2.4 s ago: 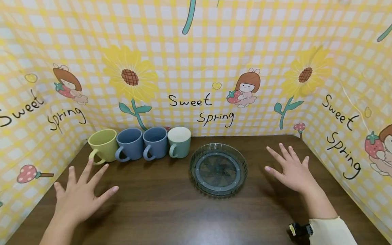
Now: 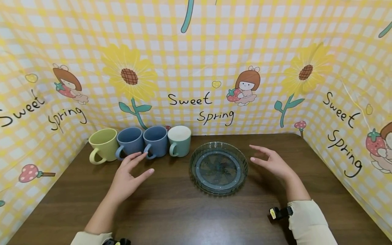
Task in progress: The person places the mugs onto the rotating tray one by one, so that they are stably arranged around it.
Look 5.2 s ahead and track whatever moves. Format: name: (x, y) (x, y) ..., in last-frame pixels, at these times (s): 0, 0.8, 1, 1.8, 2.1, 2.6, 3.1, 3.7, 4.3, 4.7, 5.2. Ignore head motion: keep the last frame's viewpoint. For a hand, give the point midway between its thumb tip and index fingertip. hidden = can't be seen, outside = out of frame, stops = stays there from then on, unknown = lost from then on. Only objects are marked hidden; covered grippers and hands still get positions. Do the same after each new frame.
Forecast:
teal mug with white interior: (179, 141) (179, 141) (179, 141) (179, 141) (179, 141) (180, 141) (179, 141) (180, 141) (181, 138) (182, 136) (185, 134)
left hand: (145, 161) (158, 155) (160, 154) (166, 150) (168, 149) (169, 151) (167, 150) (167, 149) (168, 146) (168, 145) (171, 143)
right hand: (243, 151) (240, 152) (240, 153) (237, 158) stops

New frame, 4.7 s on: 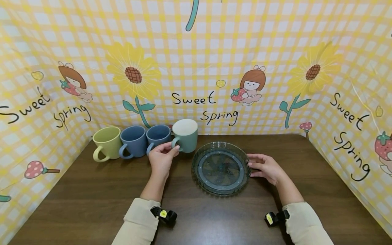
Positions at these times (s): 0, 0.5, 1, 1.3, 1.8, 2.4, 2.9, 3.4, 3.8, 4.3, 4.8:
teal mug with white interior: (185, 135) (188, 134) (193, 132) (196, 133) (202, 134) (208, 137) (213, 139) (216, 141) (218, 142) stops
left hand: (171, 144) (174, 142) (177, 141) (178, 141) (182, 141) (187, 141) (192, 141) stops

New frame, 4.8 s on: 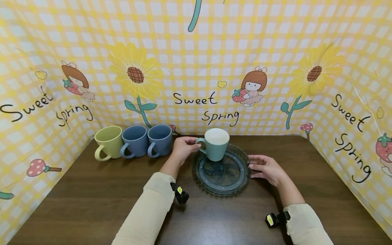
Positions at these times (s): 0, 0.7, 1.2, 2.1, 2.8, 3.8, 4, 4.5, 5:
left hand: (194, 142) (190, 143) (187, 145) (183, 149) (176, 152) (161, 153) (156, 152) (149, 151) (145, 150)
right hand: (242, 161) (242, 158) (241, 153) (237, 154) (239, 157) (241, 159) (241, 160) (241, 162) (242, 164)

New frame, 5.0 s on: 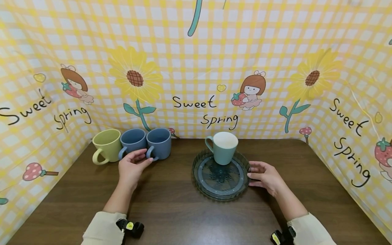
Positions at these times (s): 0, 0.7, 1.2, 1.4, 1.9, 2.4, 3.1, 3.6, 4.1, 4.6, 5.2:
blue mug: (159, 144) (159, 144) (159, 143) (158, 143) (158, 144) (158, 145) (164, 144) (169, 143) (174, 142) (178, 142) (183, 143)
left hand: (144, 154) (147, 154) (147, 156) (146, 155) (144, 155) (143, 153) (147, 152) (150, 151) (153, 151) (156, 150) (160, 151)
right hand: (241, 168) (241, 171) (243, 165) (242, 162) (240, 158) (239, 160) stops

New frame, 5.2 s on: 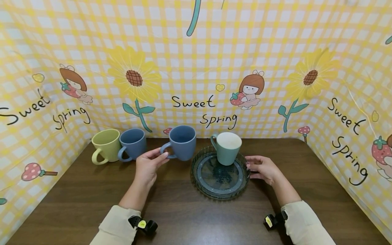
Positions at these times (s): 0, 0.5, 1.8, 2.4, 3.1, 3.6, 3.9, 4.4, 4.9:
blue mug: (183, 143) (187, 144) (201, 147) (205, 150) (206, 152) stops
left hand: (160, 151) (164, 150) (180, 154) (187, 160) (188, 163) (185, 162) (178, 162) (172, 162) (164, 161)

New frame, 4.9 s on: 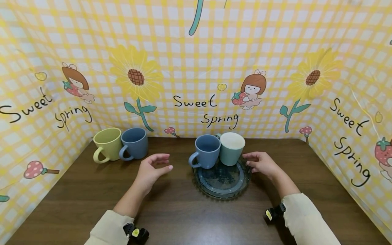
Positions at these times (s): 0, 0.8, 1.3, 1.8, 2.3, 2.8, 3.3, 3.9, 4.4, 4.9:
left hand: (165, 161) (155, 159) (148, 158) (141, 157) (133, 156) (125, 154) (121, 153) stops
right hand: (237, 159) (239, 160) (239, 161) (240, 163) (241, 163) (241, 164) (242, 166) (242, 168) stops

